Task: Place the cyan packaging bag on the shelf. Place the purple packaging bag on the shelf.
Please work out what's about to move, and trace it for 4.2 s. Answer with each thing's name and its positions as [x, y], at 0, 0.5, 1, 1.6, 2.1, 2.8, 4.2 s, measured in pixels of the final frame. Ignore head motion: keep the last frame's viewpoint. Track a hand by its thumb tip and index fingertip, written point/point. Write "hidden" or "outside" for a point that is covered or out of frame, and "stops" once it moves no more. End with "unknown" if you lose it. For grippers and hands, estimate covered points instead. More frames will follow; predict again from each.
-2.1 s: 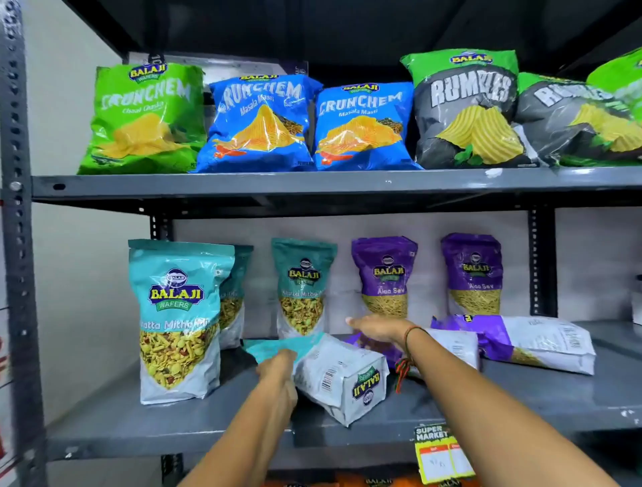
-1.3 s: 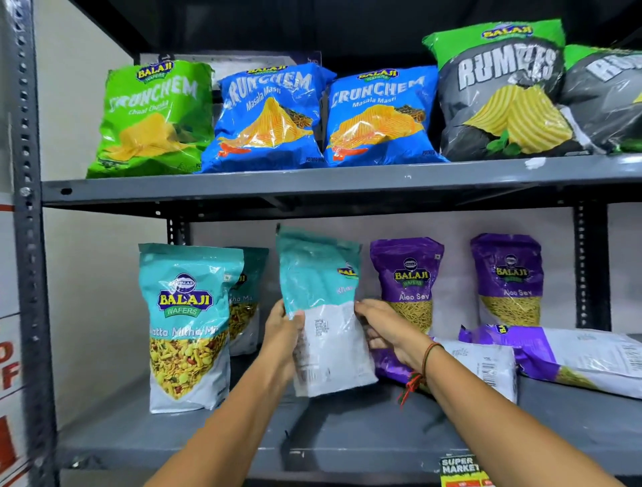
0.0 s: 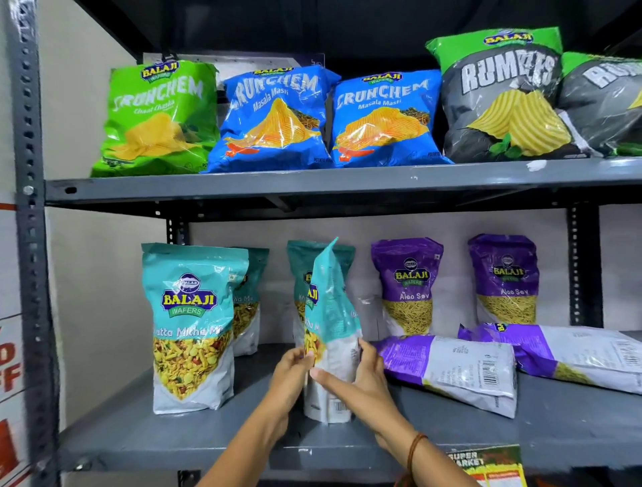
cyan Balaji snack bag: [330, 333] [335, 326] [319, 323] stops
purple Aloo Sev bag: [449, 370] [449, 370] [449, 370] [469, 371] [467, 362] [476, 317] [452, 317]
left hand: [316, 354]/[318, 354] [332, 360]/[321, 348] [319, 355]/[292, 333] [430, 352]/[412, 362] [437, 374]/[432, 361] [428, 319]/[426, 317] [446, 338]/[401, 319]
right hand: [312, 377]/[349, 341] [359, 360]/[357, 343] [355, 354]/[358, 335] [473, 313]/[467, 317] [419, 328]/[416, 330] [476, 326]/[480, 313] [479, 355]/[470, 336]

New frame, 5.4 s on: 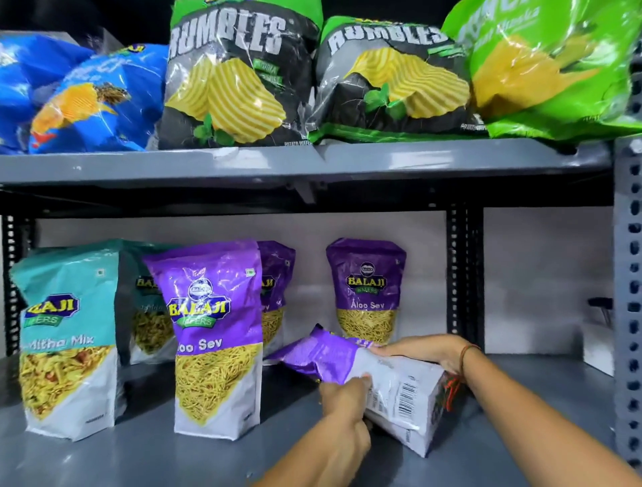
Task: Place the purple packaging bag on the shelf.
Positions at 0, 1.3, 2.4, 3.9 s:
purple Aloo Sev bag: [214, 338] [214, 338] [214, 338] [229, 333]
purple Aloo Sev bag: [369, 384] [368, 349] [368, 334] [363, 339]
left hand: [370, 382]/[354, 374] [341, 340]/[350, 342] [362, 394]/[346, 346] [194, 426]/[202, 373]
right hand: [370, 353]/[372, 376] [360, 393]/[387, 352] [392, 390]/[398, 354] [211, 422]/[247, 387]

